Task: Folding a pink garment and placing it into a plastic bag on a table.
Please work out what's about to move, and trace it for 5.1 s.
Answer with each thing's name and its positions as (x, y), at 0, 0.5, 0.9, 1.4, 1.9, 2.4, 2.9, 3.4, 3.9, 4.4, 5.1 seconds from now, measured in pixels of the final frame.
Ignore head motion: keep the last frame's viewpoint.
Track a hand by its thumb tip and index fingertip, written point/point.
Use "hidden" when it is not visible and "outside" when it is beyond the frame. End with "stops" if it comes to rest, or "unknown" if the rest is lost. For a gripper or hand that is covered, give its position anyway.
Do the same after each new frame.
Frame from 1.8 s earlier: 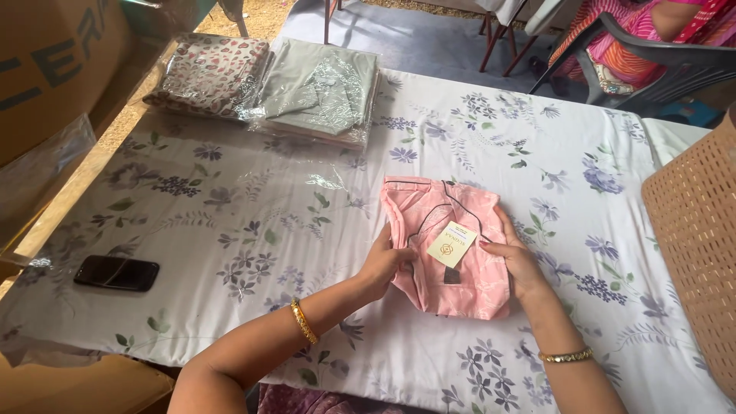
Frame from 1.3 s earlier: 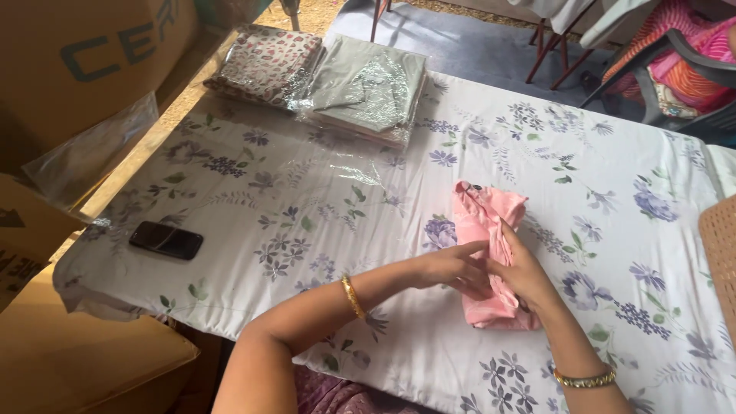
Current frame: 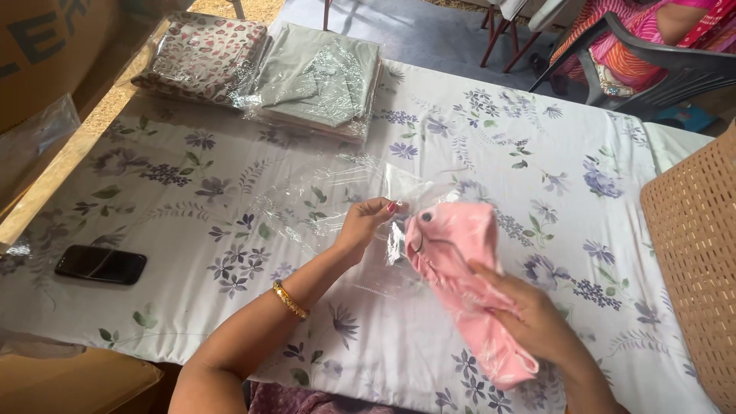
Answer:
pink garment with tag: (469, 282) (445, 298) (423, 282) (401, 257) (384, 241) (384, 241) (383, 240) (379, 231) (376, 230) (371, 235) (365, 244)
clear plastic bag: (357, 219) (356, 214) (374, 221) (388, 235) (385, 235) (373, 233) (372, 233) (372, 228) (362, 227) (355, 227) (353, 231)
left hand: (396, 208)/(405, 210) (446, 289)/(456, 233) (416, 292)/(435, 278) (449, 343)/(473, 307) (440, 327)/(480, 284) (443, 306)/(453, 267) (443, 305)/(457, 264) (438, 306)/(454, 260) (437, 307)/(457, 260) (430, 309)/(461, 266) (432, 307)/(453, 258)
right hand: (493, 306)/(485, 255) (461, 307)/(436, 273) (444, 297)/(427, 262) (415, 289)/(407, 234) (405, 275)/(389, 226) (430, 248)/(410, 215) (444, 226)/(423, 211) (398, 246)/(381, 226) (356, 250)/(335, 227) (346, 264)/(328, 230) (349, 240)/(345, 202)

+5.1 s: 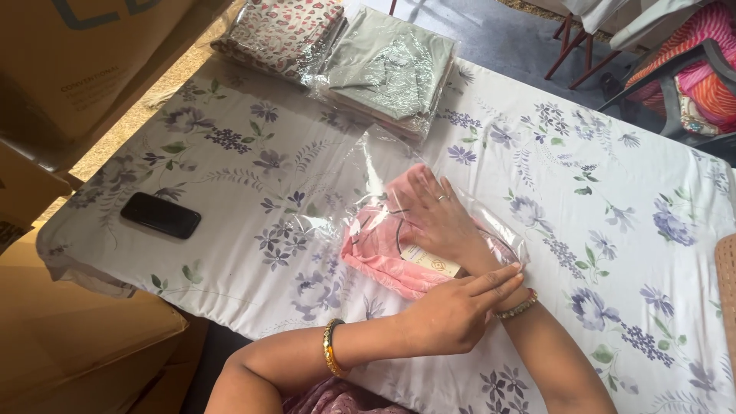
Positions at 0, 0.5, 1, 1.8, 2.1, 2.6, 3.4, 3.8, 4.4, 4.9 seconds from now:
pink garment with tag: (416, 239) (420, 240) (417, 236) (429, 228) (432, 227) (431, 231) (432, 229) (444, 233) (442, 231) (436, 231)
clear plastic bag: (412, 224) (415, 225) (413, 221) (425, 216) (425, 215) (425, 217) (432, 221) (438, 227) (437, 228) (432, 229)
left hand: (482, 317)/(518, 273) (487, 326)/(515, 274) (487, 327)/(511, 275) (487, 323)/(514, 269) (487, 321)/(518, 268) (487, 329)/(520, 282) (485, 315)/(505, 269) (379, 210)/(381, 179) (352, 181)/(352, 162) (351, 185)/(352, 167)
right hand: (401, 232)/(405, 194) (409, 260)/(404, 211) (450, 257)/(462, 223) (497, 250)/(501, 219) (466, 285)/(461, 253) (434, 307)/(415, 283) (458, 296)/(464, 246) (459, 315)/(432, 284) (392, 248)/(373, 234) (410, 262)/(384, 241)

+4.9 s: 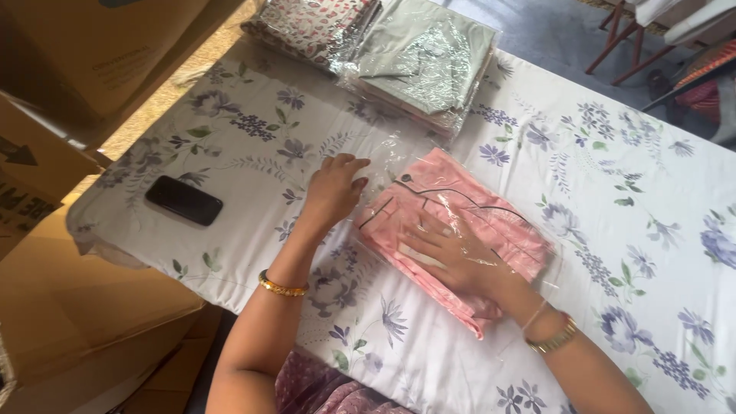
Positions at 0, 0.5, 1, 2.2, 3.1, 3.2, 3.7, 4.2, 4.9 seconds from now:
pink garment with tag: (452, 236) (460, 237) (418, 217) (410, 217) (453, 234) (472, 247) (504, 247) (504, 248) (515, 237)
clear plastic bag: (449, 233) (455, 235) (431, 221) (418, 223) (458, 238) (472, 247) (503, 250) (504, 248) (513, 242)
left hand: (366, 182)/(368, 163) (419, 224)/(426, 191) (493, 366)/(520, 332) (482, 334)/(503, 302) (388, 217)/(397, 176) (418, 202)/(436, 170) (517, 235)/(534, 200) (432, 280)/(438, 227) (419, 270)/(434, 249)
right hand: (424, 266)/(397, 243) (470, 302)/(445, 272) (456, 265)/(432, 240) (404, 248)/(391, 214) (554, 264)/(557, 236) (567, 306)/(569, 270) (522, 304)/(540, 259) (559, 344)/(568, 300) (562, 336)/(575, 314)

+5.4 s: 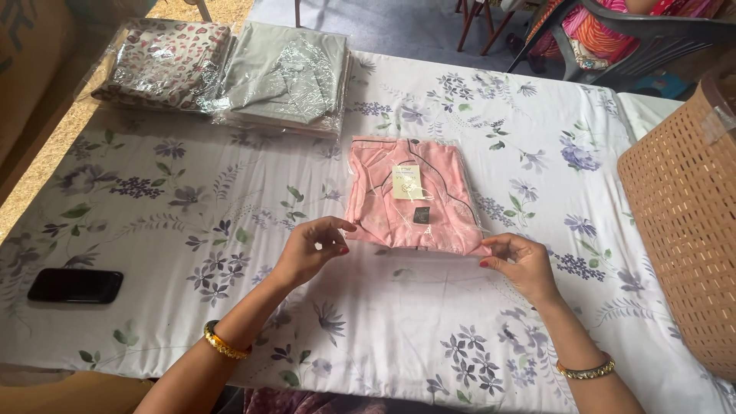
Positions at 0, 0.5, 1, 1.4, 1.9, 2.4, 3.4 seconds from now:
pink garment with tag: (412, 195) (409, 206) (415, 212) (411, 204) (413, 184) outside (290, 50)
clear plastic bag: (412, 195) (409, 206) (415, 212) (411, 204) (413, 184) outside (290, 50)
left hand: (348, 255)/(354, 225) (337, 261)/(348, 249) (346, 253)/(335, 223) (354, 247)/(336, 217) (356, 217)/(348, 168) (270, 49)/outside (295, 119)/(300, 82)
right hand: (480, 264)/(481, 245) (485, 264)/(490, 265) (505, 262)/(485, 239) (483, 221)/(468, 216) (465, 209)/(464, 184) (369, 62)/(383, 40) (322, 122)/(315, 99)

